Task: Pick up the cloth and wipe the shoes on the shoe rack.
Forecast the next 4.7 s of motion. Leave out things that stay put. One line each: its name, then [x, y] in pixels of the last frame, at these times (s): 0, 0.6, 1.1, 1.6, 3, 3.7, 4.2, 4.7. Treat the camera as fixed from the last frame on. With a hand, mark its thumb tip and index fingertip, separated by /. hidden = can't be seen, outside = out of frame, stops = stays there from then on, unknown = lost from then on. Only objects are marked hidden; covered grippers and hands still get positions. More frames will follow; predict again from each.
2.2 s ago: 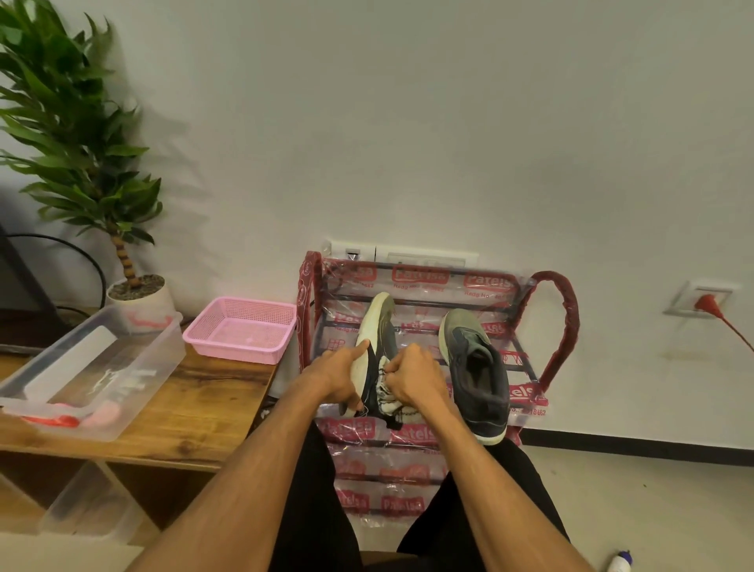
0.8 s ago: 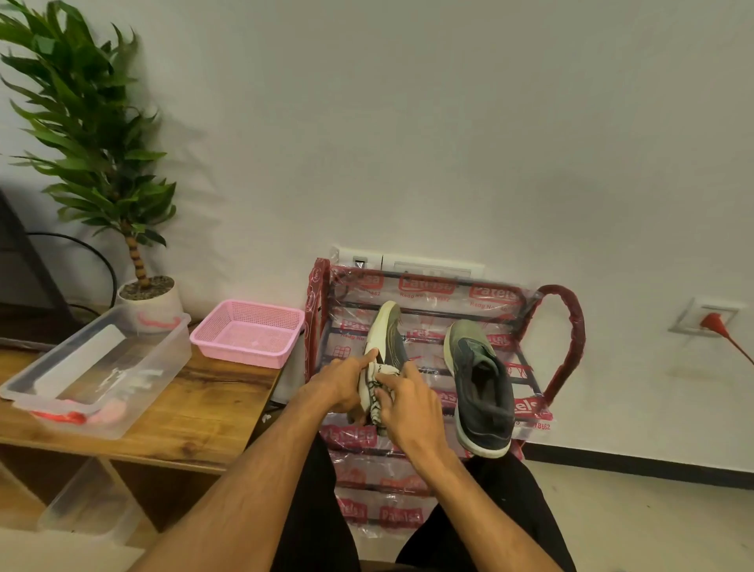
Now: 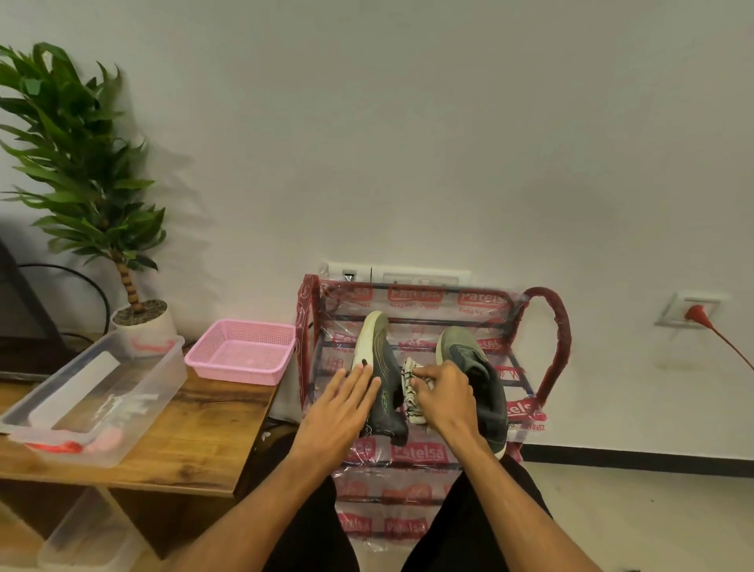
black and white patterned cloth: [412, 392] [416, 380] [411, 353] [401, 339] [419, 324] [396, 341] [406, 356] [397, 341]
grey sneaker with white sole: [379, 375] [379, 363] [385, 353] [383, 347] [395, 351] [385, 350] [389, 349] [383, 343]
left hand: [347, 426]/[374, 370] [380, 444]/[388, 382] [417, 410]/[396, 362] [420, 391]/[398, 353] [430, 395]/[398, 347] [426, 402]/[401, 372] [427, 400]/[398, 369] [421, 382]/[388, 332]
right hand: [415, 377]/[415, 370] [418, 362]/[419, 351] [411, 371]/[409, 357] [402, 346]/[398, 340] [421, 331]/[421, 325] [402, 335]/[403, 332] [413, 351]/[413, 347] [401, 345]/[399, 339]

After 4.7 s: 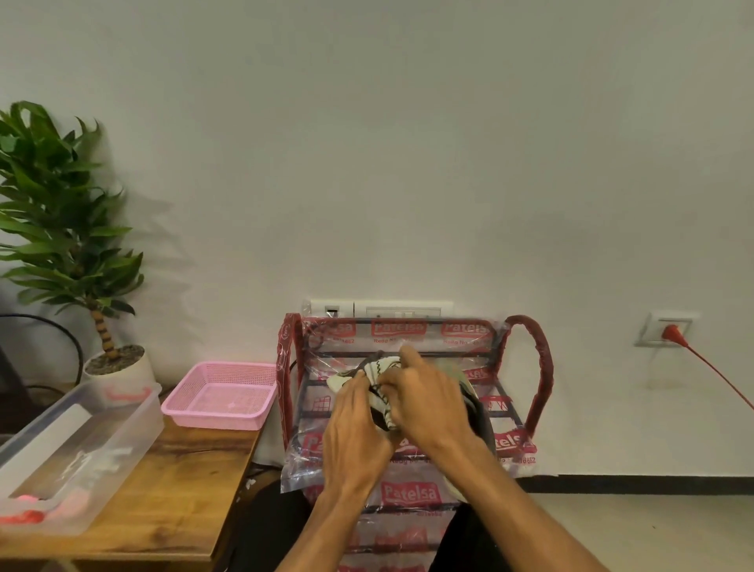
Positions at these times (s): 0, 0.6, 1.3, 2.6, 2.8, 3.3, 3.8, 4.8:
black and white patterned cloth: [379, 381] [385, 379] [400, 393] [388, 401] [410, 363] [401, 394] [397, 393] [390, 387]
grey sneaker with white sole: [365, 383] [368, 381] [375, 382] [365, 382] [382, 384] [369, 387] stops
left hand: [406, 421]/[370, 371] [418, 422]/[381, 379] [410, 439]/[385, 393] [410, 425]/[378, 379] [417, 435]/[388, 385] [414, 426]/[384, 380] [406, 430]/[382, 391] [403, 422]/[376, 378]
right hand: [383, 385]/[381, 379] [389, 372]/[388, 369] [404, 373]/[406, 365] [390, 370]/[392, 366] [409, 354]/[414, 348] [389, 368]/[394, 366] [389, 376]/[391, 361] [389, 366]/[390, 355]

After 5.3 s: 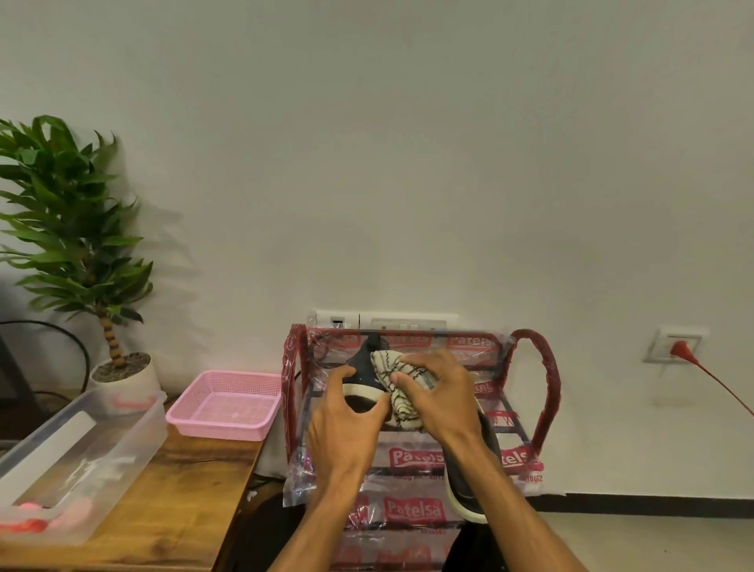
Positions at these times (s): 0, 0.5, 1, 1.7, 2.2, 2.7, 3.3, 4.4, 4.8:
black and white patterned cloth: [401, 384] [391, 398] [380, 385] [377, 397] [377, 399] [379, 389] [374, 396] stops
grey sneaker with white sole: [365, 375] [367, 387] [366, 387] [361, 384] stops
left hand: [389, 397]/[353, 366] [393, 419]/[353, 360] [391, 419]/[349, 368] [374, 419]/[345, 368] [372, 420]/[344, 369] [390, 419]/[342, 370] [387, 419]/[346, 370] [388, 421]/[344, 367] [393, 427]/[348, 373]
right hand: [394, 371]/[402, 355] [382, 385]/[392, 368] [379, 374]/[387, 357] [371, 385]/[381, 367] [372, 387]/[376, 371] [382, 372]/[384, 367] [372, 380]/[378, 376] [386, 377]/[385, 377] [388, 378]/[383, 386]

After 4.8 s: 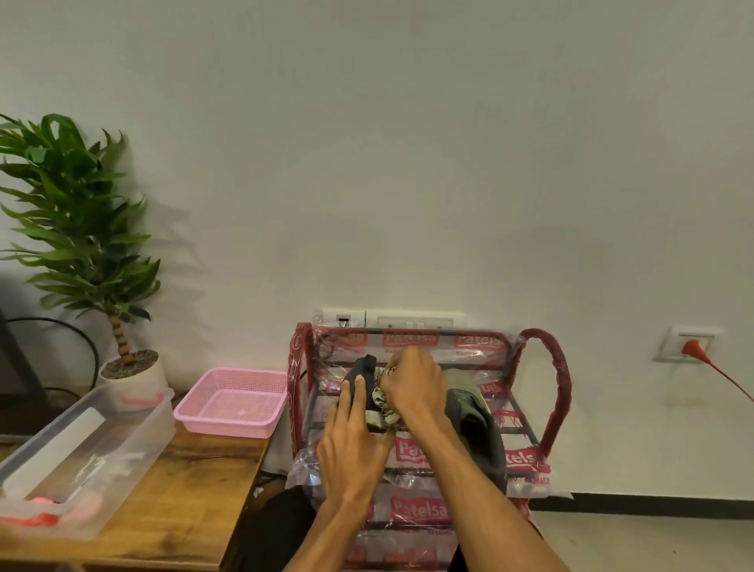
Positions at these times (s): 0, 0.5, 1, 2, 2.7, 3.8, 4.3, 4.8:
black and white patterned cloth: [382, 395] [408, 417] [385, 397] [384, 401] [396, 405] [408, 417] [411, 423] [408, 430]
grey sneaker with white sole: [366, 388] [368, 389] [368, 385] [368, 386] [367, 384] [370, 400] [378, 414] [380, 413]
left hand: [399, 425]/[354, 371] [397, 423]/[351, 368] [392, 424]/[355, 367] [402, 426]/[357, 372] [386, 418]/[352, 362] [393, 414]/[332, 392] [399, 439]/[353, 425] [409, 466]/[371, 435]
right hand: [394, 376]/[390, 385] [392, 399]/[391, 396] [387, 377]/[386, 377] [392, 380]/[387, 380] [385, 385]/[387, 381] [404, 396]/[408, 394] [408, 404]/[408, 395] [404, 411]/[406, 400]

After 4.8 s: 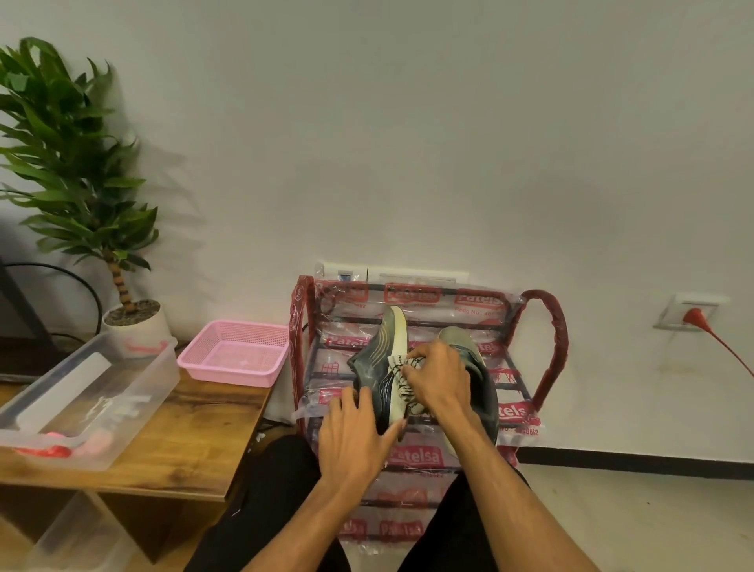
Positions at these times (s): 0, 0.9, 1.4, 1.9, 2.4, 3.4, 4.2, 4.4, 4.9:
black and white patterned cloth: [406, 382] [392, 385] [385, 380] [397, 402] [391, 395] [379, 395] [401, 364] [398, 379] [396, 367]
left hand: [406, 415]/[369, 386] [396, 469]/[392, 424] [398, 471]/[392, 424] [402, 472]/[411, 432] [400, 470]/[411, 430] [381, 487]/[402, 447] [404, 433]/[410, 384] [405, 438]/[409, 390] [401, 435]/[417, 393]
right hand: [403, 364]/[405, 354] [397, 381]/[392, 359] [394, 374]/[388, 362] [391, 393]/[382, 387] [389, 399]/[380, 395] [379, 384]/[378, 368] [402, 356]/[404, 342] [393, 368]/[393, 353] [398, 354]/[394, 342]

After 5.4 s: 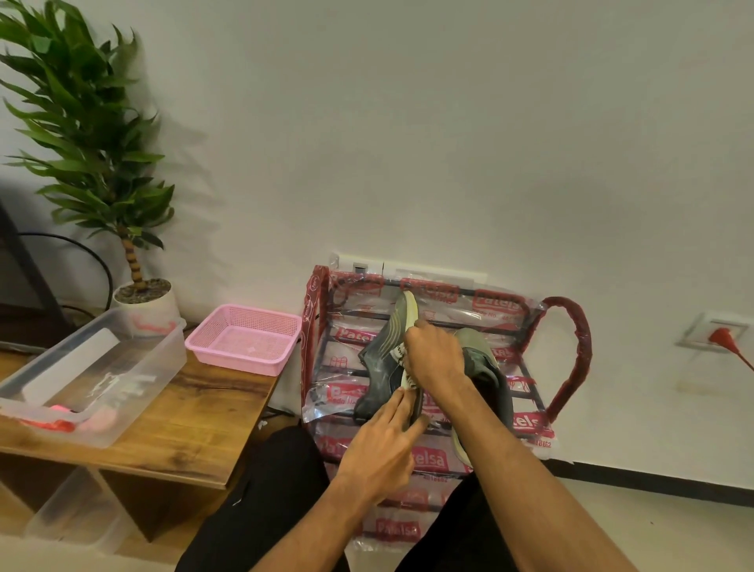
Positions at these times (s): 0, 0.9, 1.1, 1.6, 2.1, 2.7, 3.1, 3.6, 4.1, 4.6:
black and white patterned cloth: [403, 359] [415, 390] [423, 373] [401, 398] [395, 397] [406, 353] [402, 365] [404, 377] [381, 369] [395, 371]
left hand: [412, 441]/[430, 400] [405, 481]/[423, 439] [402, 476]/[419, 438] [418, 451]/[437, 415] [412, 454]/[427, 419] [412, 448]/[426, 413] [389, 414]/[393, 376] [377, 414]/[391, 368] [378, 434]/[388, 405] [377, 432]/[389, 409]
right hand: [411, 349]/[413, 340] [408, 378]/[396, 376] [415, 360]/[407, 351] [407, 383]/[389, 382] [394, 390]/[392, 379] [409, 358]/[403, 347] [408, 351]/[393, 345] [403, 373]/[397, 358] [392, 361]/[387, 349] [400, 359]/[396, 355]

